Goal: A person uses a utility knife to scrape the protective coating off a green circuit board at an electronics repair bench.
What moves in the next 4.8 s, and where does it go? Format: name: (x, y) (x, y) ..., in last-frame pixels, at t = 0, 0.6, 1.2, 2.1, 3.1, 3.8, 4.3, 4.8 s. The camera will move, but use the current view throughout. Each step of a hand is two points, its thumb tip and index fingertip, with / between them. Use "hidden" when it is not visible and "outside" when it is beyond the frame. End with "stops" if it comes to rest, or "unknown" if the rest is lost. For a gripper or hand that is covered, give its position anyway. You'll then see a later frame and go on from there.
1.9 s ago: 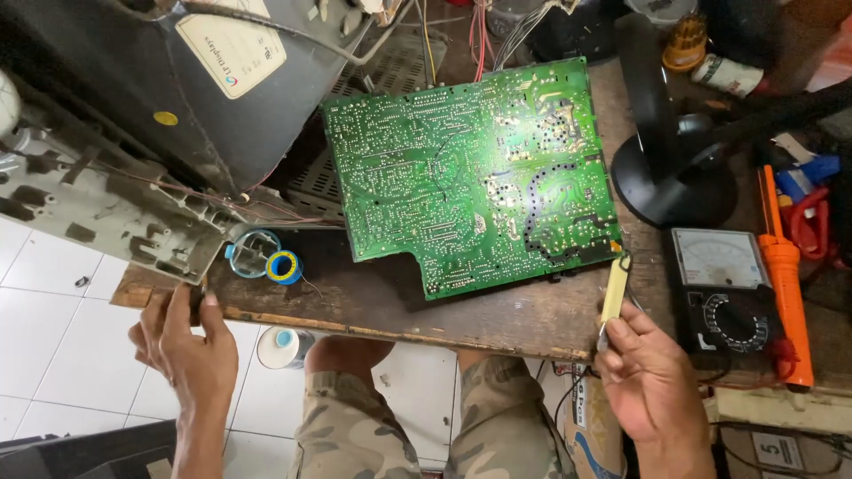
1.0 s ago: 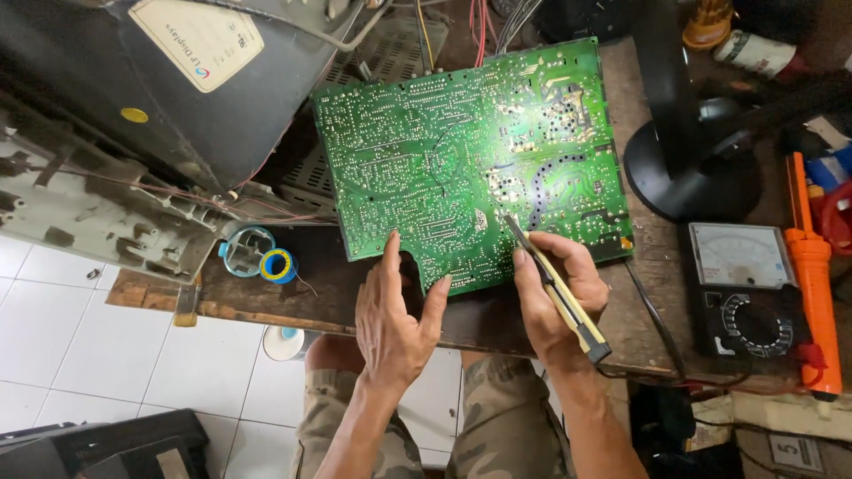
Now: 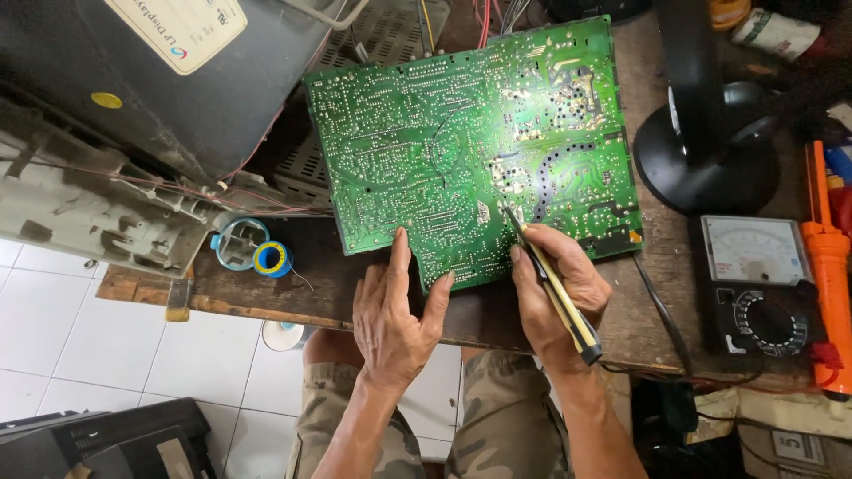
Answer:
yellow utility knife: (556, 289) (595, 291) (538, 305) (502, 323) (573, 333) (577, 322) (577, 323) (601, 301)
left hand: (450, 275)/(400, 227) (449, 276)/(400, 227) (445, 274)/(460, 276) (453, 276)/(466, 279) (473, 277)/(481, 282) (477, 281)/(489, 285) (478, 281)/(487, 289) (425, 274)/(430, 270)
right hand: (517, 246)/(527, 232) (543, 252)/(556, 237) (538, 326)/(514, 278) (491, 321)/(509, 362) (519, 315)/(512, 284) (540, 307)/(523, 283) (540, 305)/(523, 283) (556, 269)/(549, 249)

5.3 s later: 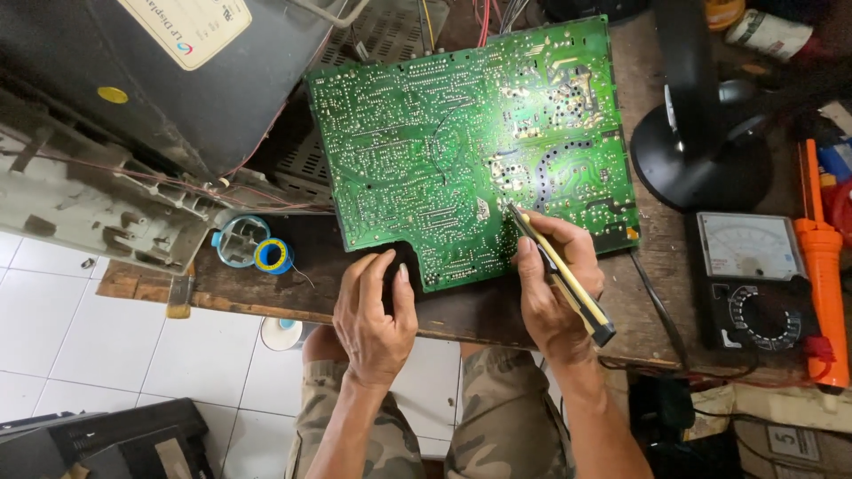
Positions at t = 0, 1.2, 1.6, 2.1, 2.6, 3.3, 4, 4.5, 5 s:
left hand: (398, 266)/(392, 249) (401, 267)/(394, 249) (401, 267)/(394, 249) (401, 267)/(394, 249) (411, 271)/(383, 246) (412, 271)/(374, 248) stops

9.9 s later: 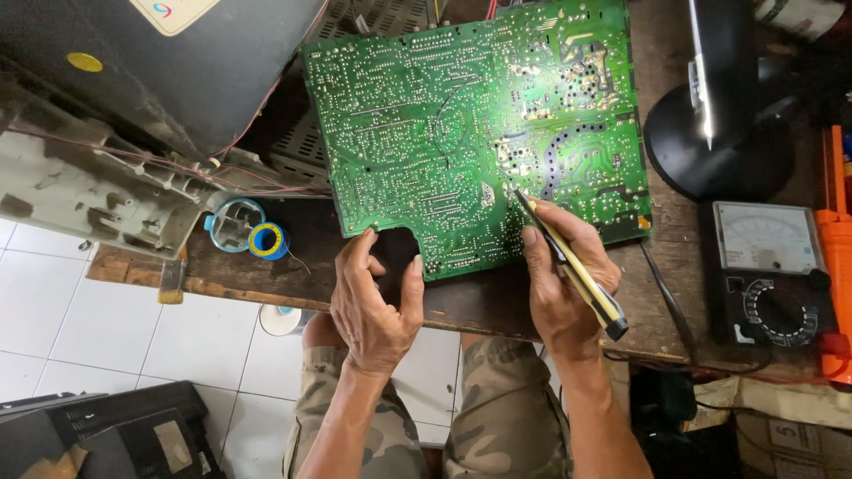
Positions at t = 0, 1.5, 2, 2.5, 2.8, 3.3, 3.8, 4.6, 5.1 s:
yellow utility knife: (572, 266) (569, 261) (579, 260) (600, 260) (599, 262) (594, 263) (592, 267) (570, 264) (569, 262)
left hand: (414, 258)/(370, 231) (395, 260)/(339, 232) (392, 225)/(326, 183) (401, 228)/(328, 184) stops
right hand: (529, 227)/(538, 209) (528, 223)/(537, 206) (534, 224)/(543, 207) (559, 217)/(567, 204) (559, 219)/(565, 204) (558, 220)/(559, 201) (552, 222)/(554, 208) (529, 224)/(539, 205) (531, 223)/(540, 206)

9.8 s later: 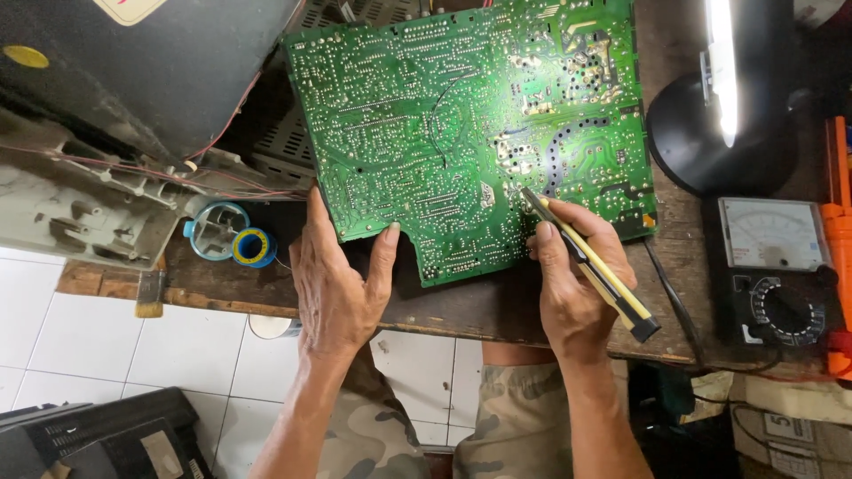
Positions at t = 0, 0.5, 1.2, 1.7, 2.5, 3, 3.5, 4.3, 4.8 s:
yellow utility knife: (591, 263) (585, 263) (585, 261) (593, 263) (585, 261) (591, 263) (603, 266) (580, 272) (573, 268)
right hand: (548, 225)/(555, 206) (543, 223)/(551, 205) (542, 220)/(552, 200) (548, 220)/(555, 203) (540, 220)/(550, 200) (543, 223)/(551, 206) (566, 222)/(572, 203) (545, 219)/(554, 196) (541, 224)/(556, 197)

